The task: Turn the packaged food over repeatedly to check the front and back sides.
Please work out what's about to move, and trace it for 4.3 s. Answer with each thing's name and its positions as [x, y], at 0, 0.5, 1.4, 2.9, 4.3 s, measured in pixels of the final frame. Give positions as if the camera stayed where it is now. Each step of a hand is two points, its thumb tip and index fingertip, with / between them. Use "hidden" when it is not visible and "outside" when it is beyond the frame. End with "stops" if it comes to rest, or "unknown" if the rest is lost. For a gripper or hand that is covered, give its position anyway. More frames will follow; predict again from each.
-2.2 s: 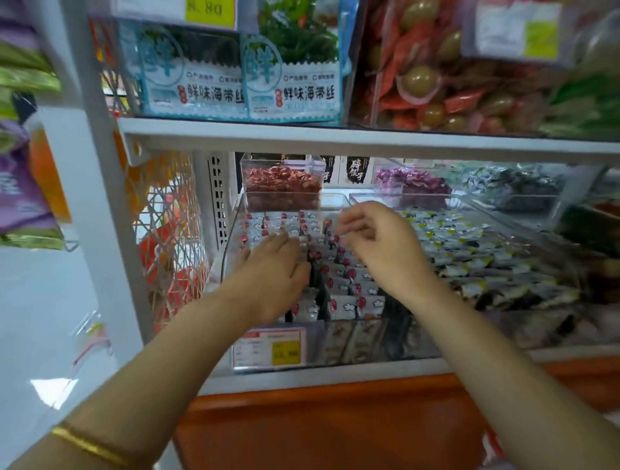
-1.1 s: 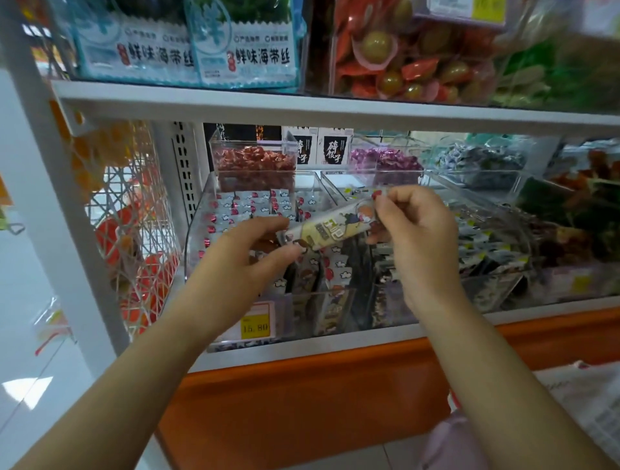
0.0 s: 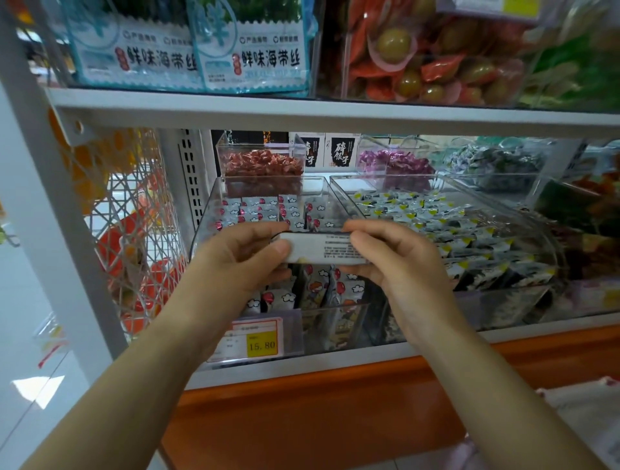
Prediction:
small cartoon-printed snack packet: [320, 248] [324, 267] [344, 244] hidden hidden
small cartoon-printed snack packet: hidden hidden hidden [315, 263] [291, 226]
left hand: [285, 244]/[294, 229] [304, 244]/[298, 260] [297, 269]/[290, 221] [286, 263]/[293, 230] [237, 221]/[243, 224]
right hand: [349, 237]/[340, 225] [344, 238]/[339, 252] [355, 233]/[368, 209] [313, 239]/[316, 242] [345, 235]/[345, 226]

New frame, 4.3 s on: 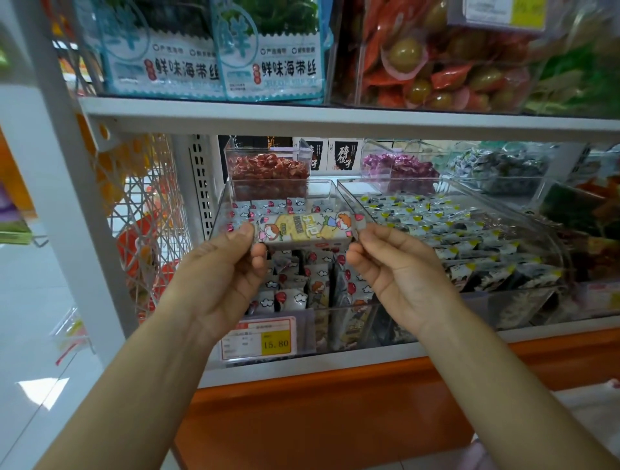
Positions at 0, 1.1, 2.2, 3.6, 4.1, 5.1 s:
small cartoon-printed snack packet: [305, 228] [334, 267] [305, 280] [361, 234] [326, 265] hidden
left hand: [253, 223]/[259, 226] [306, 251]/[310, 250] [284, 256]/[291, 268] [325, 277]/[317, 279] [320, 284]/[314, 284] [309, 272]/[327, 264]
right hand: [357, 236]/[357, 228] [354, 229]/[348, 243] [326, 254]/[321, 257] [378, 214]/[389, 204] [313, 265]/[315, 240] [342, 234]/[320, 224]

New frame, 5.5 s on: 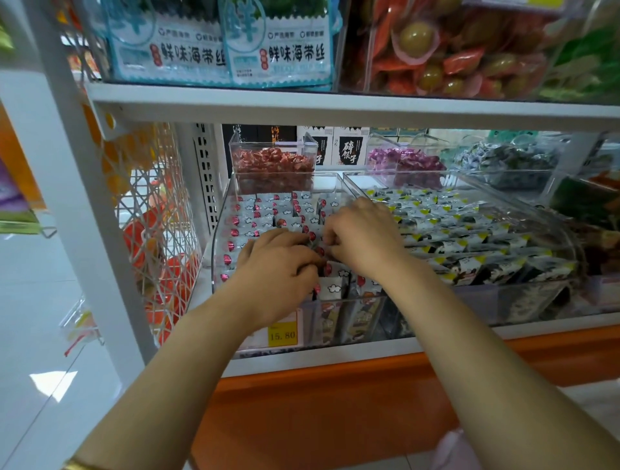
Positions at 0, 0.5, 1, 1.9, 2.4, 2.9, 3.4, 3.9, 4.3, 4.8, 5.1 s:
small cartoon-printed snack packet: hidden [334, 230] [341, 223] [332, 225] [344, 243] [331, 256] [329, 248] [328, 243] [330, 245] [353, 216] [384, 212]
left hand: [312, 258]/[330, 252] [288, 236]/[298, 216] [295, 219]/[301, 217] [296, 219]/[307, 224] [320, 242]/[323, 223] [318, 236]/[302, 263] [321, 240]/[317, 227] [308, 228]/[314, 214] [313, 233]/[318, 213] [310, 197]/[316, 201] [337, 254]/[337, 250]
right hand: [324, 240]/[322, 235] [350, 202]/[352, 205] [382, 204]/[378, 212] [370, 205]/[363, 219] [362, 212]/[359, 234] [349, 221]/[344, 237] [344, 224]/[338, 234] [356, 223]/[351, 229] [354, 224]/[355, 243] [368, 217]/[370, 195] [398, 202]/[402, 200]

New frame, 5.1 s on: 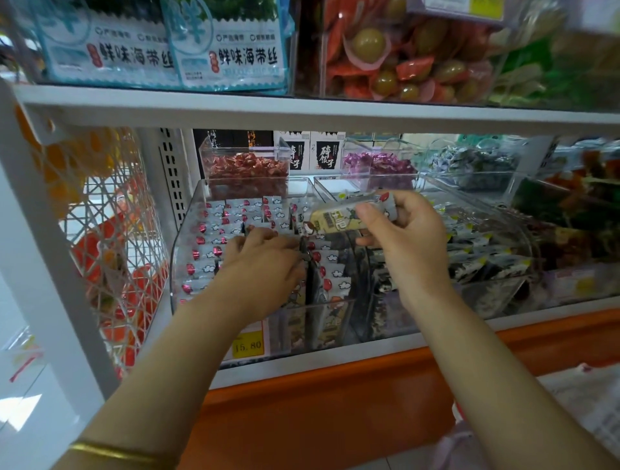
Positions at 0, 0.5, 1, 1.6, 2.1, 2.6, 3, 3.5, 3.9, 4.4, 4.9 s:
small cartoon-printed snack packet: [349, 215] [331, 225] [294, 247] hidden hidden hidden hidden hidden hidden hidden hidden
small cartoon-printed snack packet: hidden hidden hidden hidden hidden [303, 215] [308, 233] [292, 224] [293, 222] [303, 229] [302, 248]
left hand: [305, 259]/[306, 255] [309, 286]/[293, 278] [299, 285]/[285, 268] [269, 264]/[266, 231] [268, 257]/[267, 222] [252, 232]/[249, 197] [255, 223]/[264, 215] [239, 211]/[249, 218] [243, 227]/[251, 215] [259, 231]/[270, 230] [280, 258]/[283, 226]
right hand: [361, 205]/[366, 203] [332, 214]/[345, 202] [283, 249]/[283, 231] [305, 237]/[278, 239] [294, 232]/[288, 225] [328, 183]/[332, 189] [353, 217]/[350, 221] [339, 229]/[333, 227] [348, 230]/[347, 219] [351, 226]/[342, 218] [321, 230]/[318, 226]

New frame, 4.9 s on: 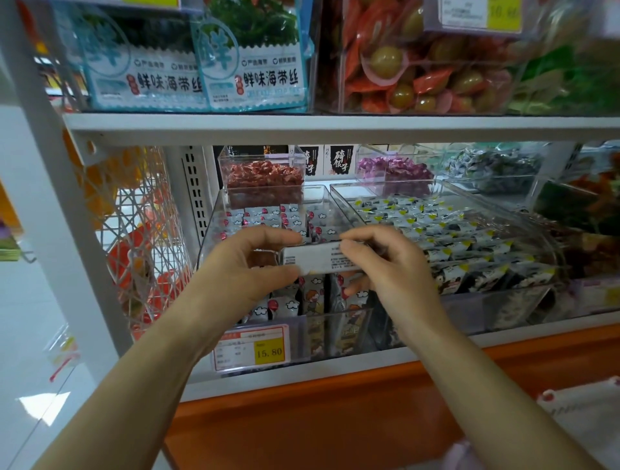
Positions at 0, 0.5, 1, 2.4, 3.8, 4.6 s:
small cartoon-printed snack packet: [322, 258] [319, 276] [327, 269] [356, 224] hidden hidden
left hand: [301, 267]/[303, 236] [297, 259]/[299, 275] [306, 268]/[306, 259] [319, 277]/[308, 274] [278, 254]/[288, 253] [280, 254]/[286, 239]
right hand: [340, 240]/[337, 236] [335, 249]/[328, 246] [344, 240]/[342, 257] [366, 210]/[372, 205] [321, 227]/[308, 233] [317, 229]/[315, 233]

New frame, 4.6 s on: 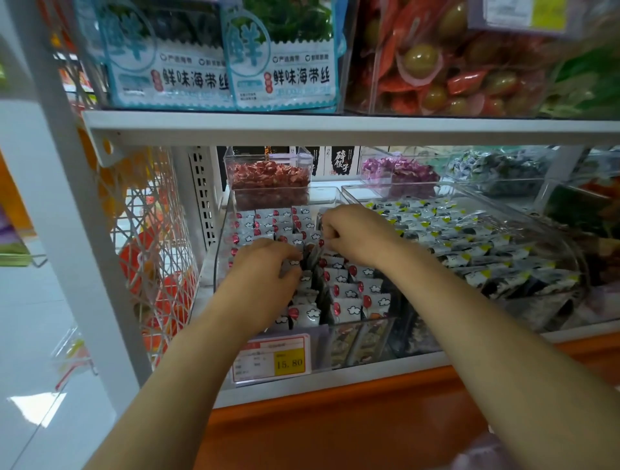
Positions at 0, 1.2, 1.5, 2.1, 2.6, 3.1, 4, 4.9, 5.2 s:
small cartoon-printed snack packet: [316, 248] [347, 229] [348, 225] [348, 245] [361, 253] [338, 280] [348, 264] [386, 214] [387, 215]
left hand: [297, 259]/[302, 243] [291, 232]/[299, 238] [299, 228]/[296, 228] [313, 232]/[314, 220] [337, 263]/[344, 221] [326, 253]/[329, 267] [340, 263]/[345, 244] [320, 245]/[320, 237] [344, 262]/[332, 264]
right hand: [332, 232]/[330, 237] [399, 218]/[393, 232] [396, 221]/[392, 226] [371, 230]/[364, 230] [379, 227]/[379, 243] [356, 242]/[359, 261] [374, 246]/[369, 262] [393, 205]/[407, 201] [393, 204]/[405, 200]

